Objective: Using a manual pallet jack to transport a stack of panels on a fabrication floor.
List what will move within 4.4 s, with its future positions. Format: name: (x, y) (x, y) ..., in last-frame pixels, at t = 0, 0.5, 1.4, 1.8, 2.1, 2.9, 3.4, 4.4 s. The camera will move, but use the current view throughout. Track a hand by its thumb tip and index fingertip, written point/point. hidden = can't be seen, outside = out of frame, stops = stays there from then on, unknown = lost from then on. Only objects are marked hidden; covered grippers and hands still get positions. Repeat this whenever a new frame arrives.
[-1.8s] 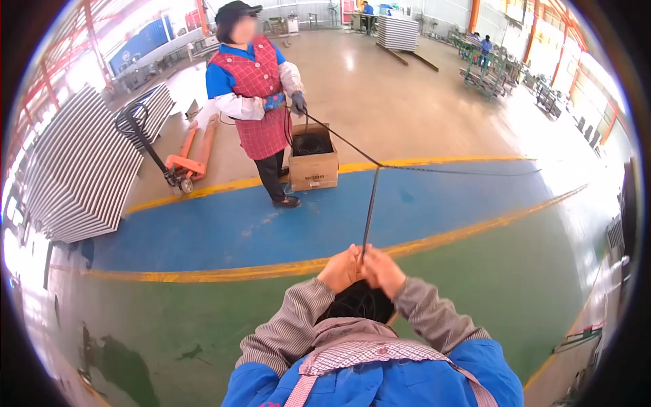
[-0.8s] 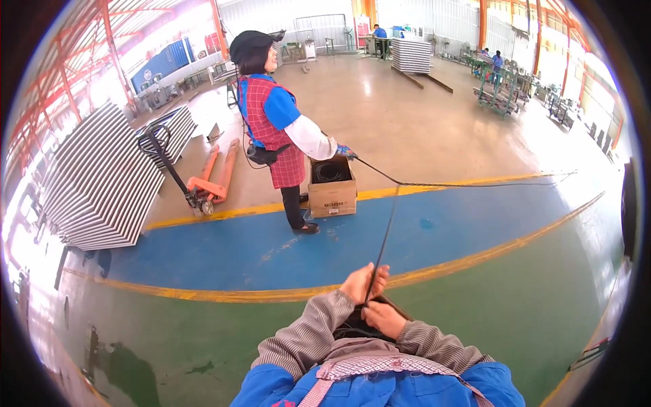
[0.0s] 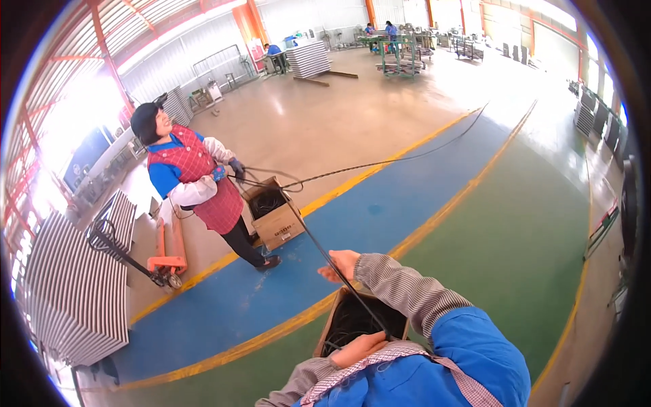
long black rubber cord: (361, 300) (304, 295) (343, 295) (300, 307) (345, 283) (313, 307) (349, 298) (318, 302)
left hand: (381, 344)/(384, 343) (294, 279)/(305, 275) (347, 315)/(349, 319) (302, 288)/(310, 283) (356, 322)/(363, 322) (300, 267)/(313, 264) (356, 308)/(365, 312) (305, 278)/(314, 279)
right hand: (328, 251)/(325, 262) (326, 323)/(326, 331) (339, 261)/(331, 274) (307, 324)/(307, 324) (332, 256)/(326, 269) (320, 332)/(315, 328) (325, 263)/(322, 275) (325, 313)/(331, 321)

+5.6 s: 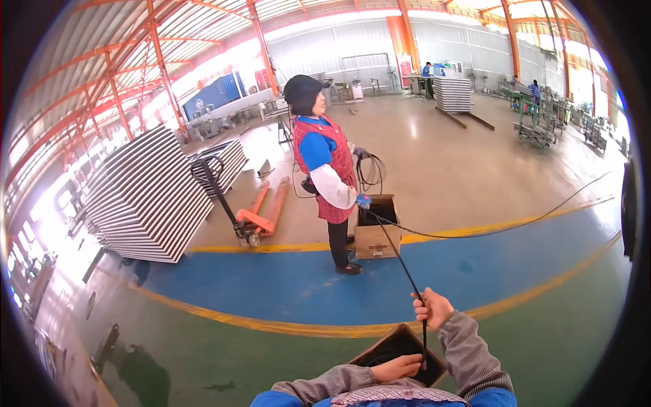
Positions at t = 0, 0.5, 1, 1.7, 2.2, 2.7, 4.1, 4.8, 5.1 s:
long black rubber cord: (424, 326) (413, 304) (395, 326) (382, 326) (374, 323) (393, 307) (364, 326) (383, 335) (427, 328)
left hand: (419, 363)/(420, 365) (405, 337)/(411, 338) (399, 296)/(410, 299) (398, 306)/(404, 307) (374, 288)/(384, 289) (391, 308)/(401, 310) (370, 292)/(381, 292) (386, 297)/(397, 303) (404, 356)/(407, 358)
right hand: (426, 290)/(414, 298) (413, 308)/(400, 317) (401, 340)/(396, 346) (401, 327)/(394, 332) (377, 341)/(376, 343) (392, 324)/(391, 330) (370, 338)/(369, 341) (389, 339)/(385, 349) (442, 289)/(432, 291)

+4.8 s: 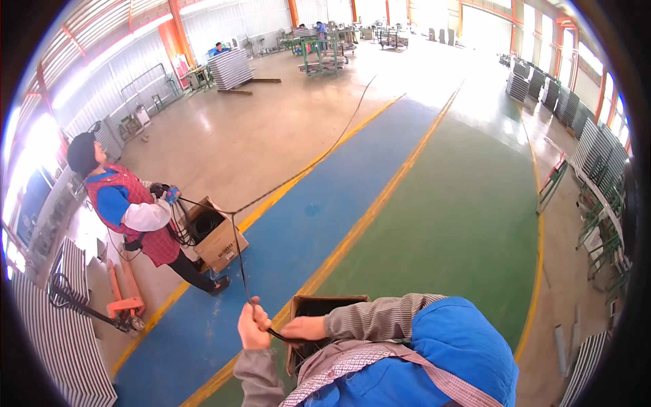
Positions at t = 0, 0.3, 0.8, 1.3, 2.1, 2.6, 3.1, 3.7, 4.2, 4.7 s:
long black rubber cord: (273, 333) (304, 297) (271, 306) (252, 340) (274, 296) (257, 329) (254, 314) (274, 285) (296, 311) (258, 332)
left hand: (244, 302)/(257, 298) (307, 333)/(313, 332) (278, 320)/(287, 321) (221, 301)/(229, 295) (278, 310)/(284, 304) (229, 300)/(237, 293) (261, 312)/(269, 307) (285, 318)/(296, 316) (307, 340)/(315, 337) (235, 306)/(239, 298)
right hand: (281, 331)/(288, 340) (287, 255)/(279, 264) (278, 290)/(275, 305) (276, 357)/(279, 358) (284, 285)/(280, 304) (276, 348)/(279, 350) (263, 323)/(267, 331) (277, 297)/(272, 299) (283, 270)/(277, 286) (280, 344)/(277, 343)

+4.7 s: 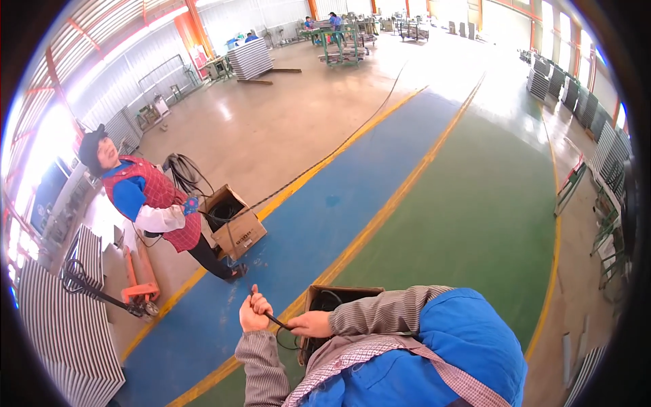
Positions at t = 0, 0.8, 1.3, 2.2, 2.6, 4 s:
long black rubber cord: (274, 319) (298, 300) (296, 317) (319, 308) (293, 325) (270, 307)
left hand: (252, 293)/(257, 284) (292, 301)/(304, 299) (273, 286)/(287, 282) (318, 325)/(325, 325) (269, 296)/(283, 292) (283, 304)/(295, 299)
right hand: (295, 333)/(292, 331) (298, 292)/(296, 304) (313, 334)/(315, 335) (295, 274)/(291, 287) (307, 341)/(309, 345) (288, 325)/(285, 322)

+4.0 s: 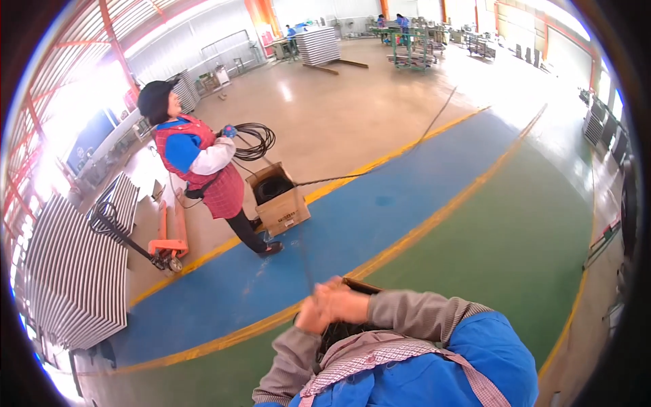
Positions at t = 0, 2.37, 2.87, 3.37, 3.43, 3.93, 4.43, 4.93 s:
long black rubber cord: (311, 287) (321, 317) (323, 307) (336, 259) (321, 279) (355, 277) (332, 302) (318, 308)
left hand: (325, 286)/(337, 284) (311, 282)/(321, 287) (304, 277)/(322, 276) (342, 300)/(351, 299) (322, 291)/(334, 289) (365, 322)/(371, 321) (327, 290)/(336, 291) (306, 273)/(317, 272)
right hand: (325, 308)/(322, 305) (326, 302)/(330, 311) (330, 330)/(336, 335) (334, 259)/(331, 267) (322, 291)/(322, 291) (338, 245)/(332, 257) (339, 280)/(334, 290) (331, 329)/(334, 332)

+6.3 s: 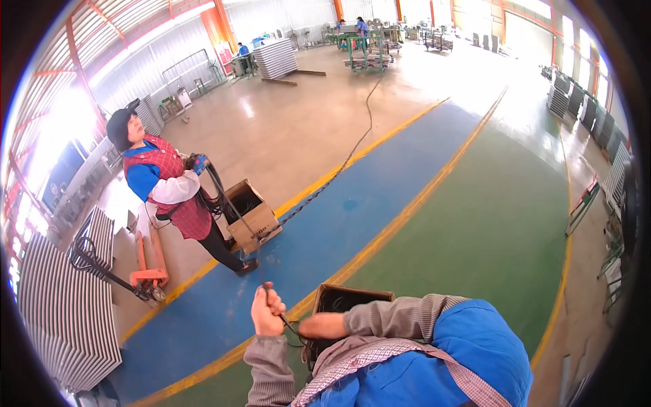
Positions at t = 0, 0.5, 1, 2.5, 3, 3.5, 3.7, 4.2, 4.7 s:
long black rubber cord: (285, 321) (301, 320) (303, 281) (298, 313) (304, 266) (324, 285) (296, 305) (337, 284) (332, 296)
left hand: (266, 290)/(274, 287) (277, 289)/(293, 286) (321, 311)/(331, 310) (285, 288)/(301, 285) (316, 309)/(327, 305) (335, 320)/(342, 325) (292, 297)/(306, 296) (347, 312)/(355, 316) (337, 319)/(346, 326)
right hand: (300, 324)/(303, 329) (315, 345)/(319, 345) (307, 283)/(304, 290) (311, 331)/(311, 328) (303, 276)/(301, 283) (305, 254)/(299, 267) (306, 320)/(308, 322) (324, 261)/(318, 269) (321, 267)/(316, 280)

